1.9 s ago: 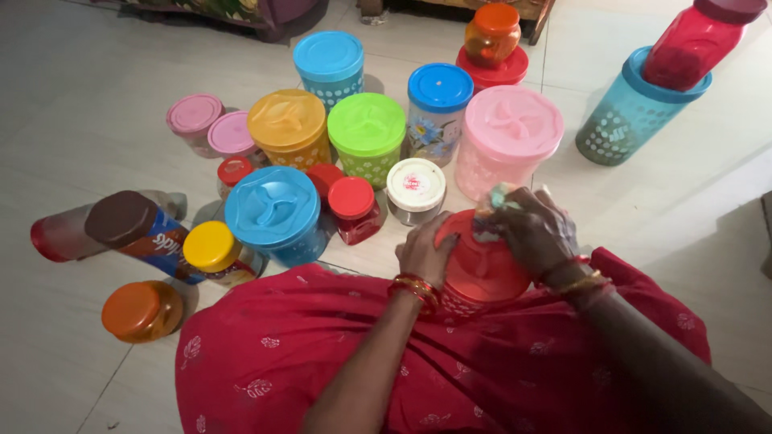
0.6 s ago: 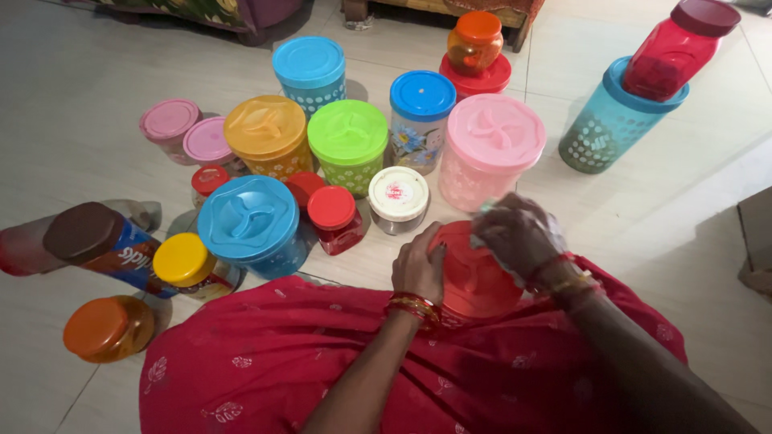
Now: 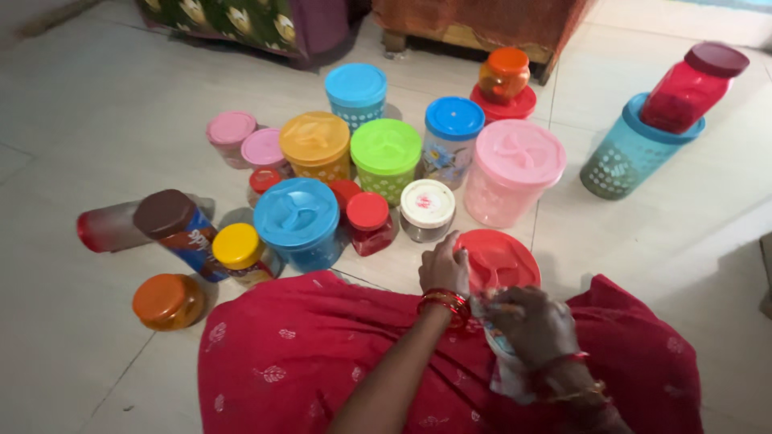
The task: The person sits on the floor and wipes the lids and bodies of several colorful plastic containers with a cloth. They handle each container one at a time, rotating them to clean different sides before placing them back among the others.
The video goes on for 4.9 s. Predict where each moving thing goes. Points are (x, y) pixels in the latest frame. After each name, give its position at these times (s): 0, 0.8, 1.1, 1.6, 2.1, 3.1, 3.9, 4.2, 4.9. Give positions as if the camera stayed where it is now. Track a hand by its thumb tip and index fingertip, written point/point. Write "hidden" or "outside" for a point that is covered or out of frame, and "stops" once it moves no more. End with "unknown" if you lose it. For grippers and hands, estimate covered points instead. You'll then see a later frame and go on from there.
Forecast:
large red floral container: (496, 270) (392, 191) (284, 173) (276, 180) (279, 166) stops
large pink container: (513, 169) (513, 169) (513, 169) (513, 169) (513, 169) (508, 219) (507, 260) (507, 251) (502, 250)
multicolored cloth: (509, 344) (456, 247) (346, 208) (360, 223) (538, 252) (583, 252) (532, 192) (539, 193) (567, 220)
left hand: (465, 249)/(455, 231) (352, 175)/(329, 168) (241, 160)/(231, 157) (251, 169)/(194, 162) (405, 180)/(370, 145) (482, 208)/(467, 205) (467, 212)/(469, 195) stops
right hand: (503, 305)/(508, 299) (461, 220)/(454, 199) (340, 178)/(337, 163) (361, 194)/(361, 169) (545, 218)/(539, 210) (612, 225)/(619, 218) (504, 202)/(495, 199) (520, 204)/(510, 195) (547, 234)/(533, 224)

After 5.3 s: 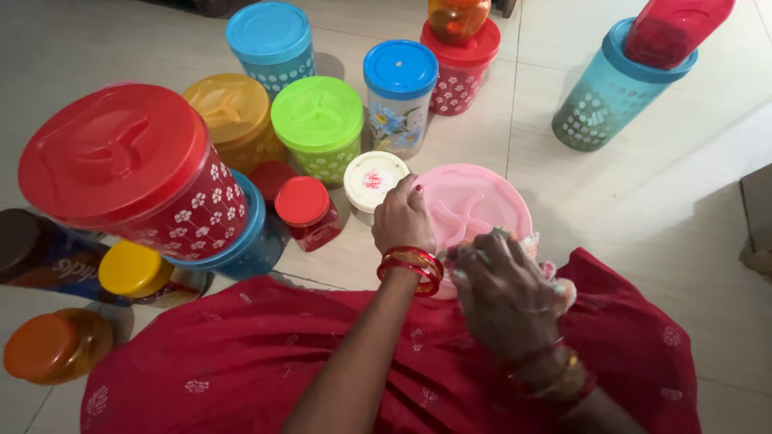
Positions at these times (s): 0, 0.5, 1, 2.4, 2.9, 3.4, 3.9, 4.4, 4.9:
large pink container: (468, 223) (465, 224) (468, 222) (470, 233) (466, 224) (465, 222) (467, 225) (478, 237) (478, 237)
multicolored cloth: (525, 259) (512, 257) (500, 251) (559, 190) (500, 224) (528, 218) (531, 274) (497, 198) (498, 179)
left hand: (418, 189)/(414, 178) (415, 197)/(421, 171) (415, 193)/(426, 173) (421, 192)/(420, 175) (418, 189)/(419, 173) (422, 187)/(423, 172) (422, 190)/(423, 173) (429, 189)/(431, 177) (430, 189)/(431, 176)
right hand: (465, 272)/(459, 263) (449, 264)/(445, 261) (448, 275)/(423, 262) (509, 219)/(500, 220) (488, 250)/(476, 244) (467, 231)/(445, 219) (493, 221)/(484, 219) (473, 203)/(474, 198) (475, 167)/(477, 161)

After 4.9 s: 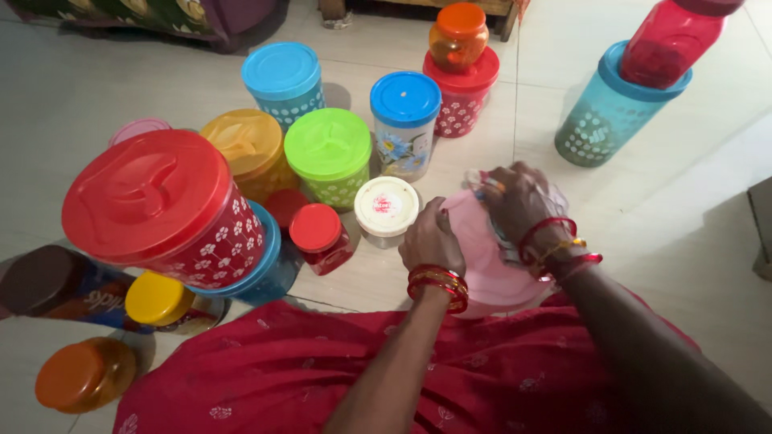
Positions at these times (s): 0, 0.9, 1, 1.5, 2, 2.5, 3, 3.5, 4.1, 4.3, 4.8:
large pink container: (490, 256) (492, 242) (484, 243) (494, 211) (523, 254) (496, 207) (531, 243) (529, 220) (505, 208) (523, 234) (517, 241)
multicolored cloth: (507, 199) (605, 299) (599, 307) (534, 203) (540, 236) (549, 224) (541, 272) (563, 262) (530, 199) (526, 218) (538, 211)
left hand: (441, 211)/(441, 198) (513, 297)/(512, 226) (519, 283)/(499, 212) (506, 232)/(488, 175) (512, 285)/(500, 206) (513, 211)/(470, 174) (518, 272)/(509, 188) (550, 200)/(489, 164) (502, 227)/(496, 172) (501, 247)/(505, 177) (522, 233)/(496, 180)
right hand: (484, 188)/(485, 182) (657, 268)/(636, 263) (650, 269)/(634, 258) (534, 223)/(551, 198) (530, 213)/(522, 206) (533, 214)/(560, 205) (545, 215)/(524, 228) (588, 210)/(597, 207) (533, 206)/(536, 177) (537, 176)/(523, 174) (538, 185)/(530, 172)

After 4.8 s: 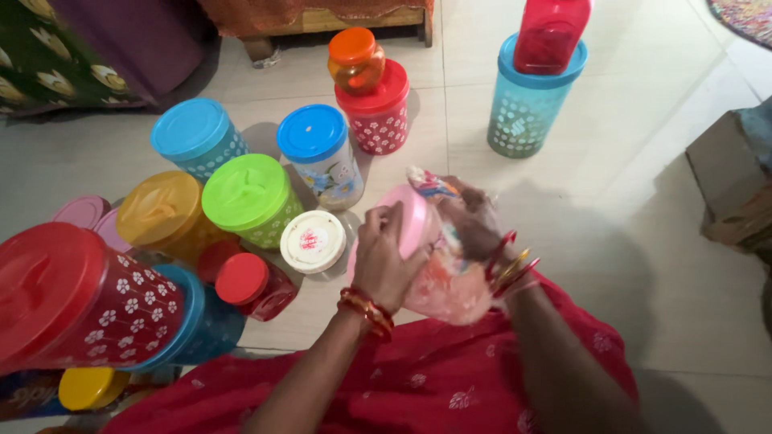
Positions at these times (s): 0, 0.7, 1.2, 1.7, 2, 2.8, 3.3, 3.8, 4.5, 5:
large pink container: (425, 259) (433, 249) (433, 224) (416, 233) (424, 250) (414, 217) (430, 248) (424, 209) (455, 140) (456, 130)
multicolored cloth: (444, 223) (491, 258) (491, 250) (453, 231) (474, 225) (454, 210) (483, 225) (488, 236) (488, 159) (494, 143)
left hand: (425, 250)/(395, 203) (434, 244)/(410, 196) (450, 242)/(410, 191) (436, 241)/(407, 192) (424, 277)/(410, 218) (436, 217)/(413, 189) (441, 267)/(417, 208) (461, 229)/(441, 176) (469, 174)/(477, 118) (461, 130)/(466, 87)
right hand: (436, 200)/(430, 186) (476, 217)/(476, 214) (495, 202)/(495, 199) (467, 192)/(456, 180) (460, 195)/(447, 196) (456, 201)/(458, 175) (465, 209)/(460, 205) (500, 200)/(498, 198) (499, 143)/(500, 115) (489, 142)/(485, 111)

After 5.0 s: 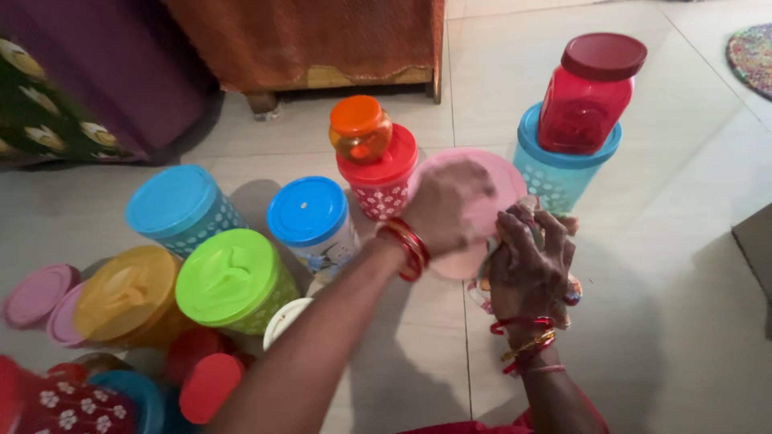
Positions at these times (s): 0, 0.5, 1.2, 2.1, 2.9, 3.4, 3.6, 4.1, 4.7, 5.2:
multicolored cloth: (513, 253) (504, 253) (497, 292) (390, 396) (382, 363) (429, 378) (384, 394) (427, 395) (369, 383) (431, 406)
small orange jar: (361, 129) (370, 113) (422, 279) hidden hidden (387, 379) (374, 376) (394, 406) (370, 387) (395, 404)
left hand: (473, 222)/(479, 176) (399, 128)/(352, 82) (434, 314)/(390, 250) (369, 376)/(359, 340) (379, 380)/(362, 336) (400, 404)/(352, 363) (384, 406)/(355, 360) outside/(360, 368) (379, 407)/(353, 370) outside/(355, 367)
right hand: (507, 249)/(503, 216) (505, 248)/(497, 219) (522, 259)/(518, 237) (366, 411)/(347, 384) (385, 373)/(370, 362) (431, 340)/(424, 319) (367, 396)/(357, 368) (390, 374)/(382, 358) (355, 388)/(343, 368) (395, 366)/(394, 354)

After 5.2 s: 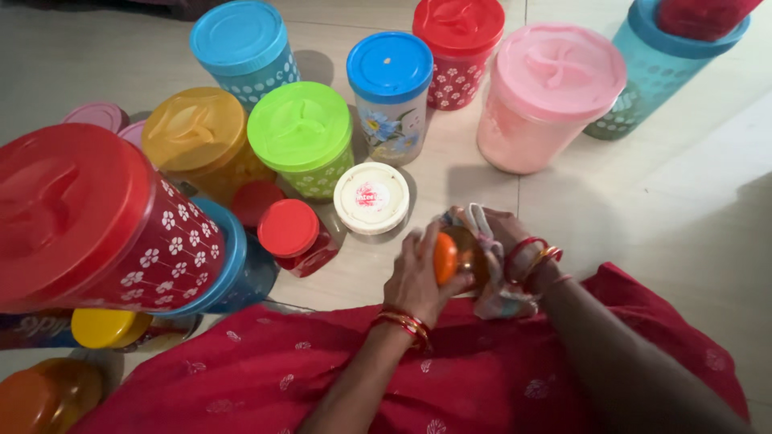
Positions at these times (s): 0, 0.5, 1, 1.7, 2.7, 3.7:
multicolored cloth: (492, 265) (467, 241) (492, 251) (472, 233) (511, 233) (469, 212)
small orange jar: (460, 259) (465, 266) (470, 273) (448, 257) (458, 207) (376, 159)
left hand: (466, 281)/(430, 220) (459, 271)/(430, 226) (472, 311)/(456, 237) (469, 275)/(429, 231) (471, 248)/(423, 169) (399, 199)/(358, 108)
right hand: (461, 228)/(457, 221) (444, 245)/(433, 234) (459, 231)/(455, 229) (454, 224)/(442, 217) (501, 191)/(505, 192) (466, 181)/(463, 168)

